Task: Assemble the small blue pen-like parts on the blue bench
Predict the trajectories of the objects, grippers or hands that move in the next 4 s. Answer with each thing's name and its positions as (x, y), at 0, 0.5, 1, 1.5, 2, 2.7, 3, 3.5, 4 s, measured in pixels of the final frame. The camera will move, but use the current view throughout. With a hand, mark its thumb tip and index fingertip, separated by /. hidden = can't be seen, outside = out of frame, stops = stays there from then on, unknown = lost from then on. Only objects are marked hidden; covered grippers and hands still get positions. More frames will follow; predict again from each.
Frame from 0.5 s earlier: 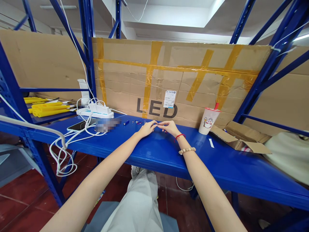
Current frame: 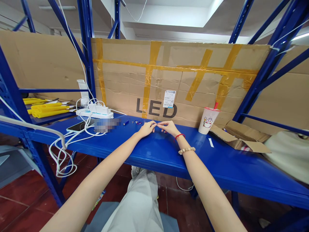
right hand: (156, 125)/(157, 125) (156, 125)/(156, 125) (156, 126)/(157, 127) (156, 125)/(157, 127) (157, 123)/(157, 122) (157, 125)/(158, 124) (157, 126)/(158, 126) (151, 134)/(154, 133) (156, 124)/(155, 128)

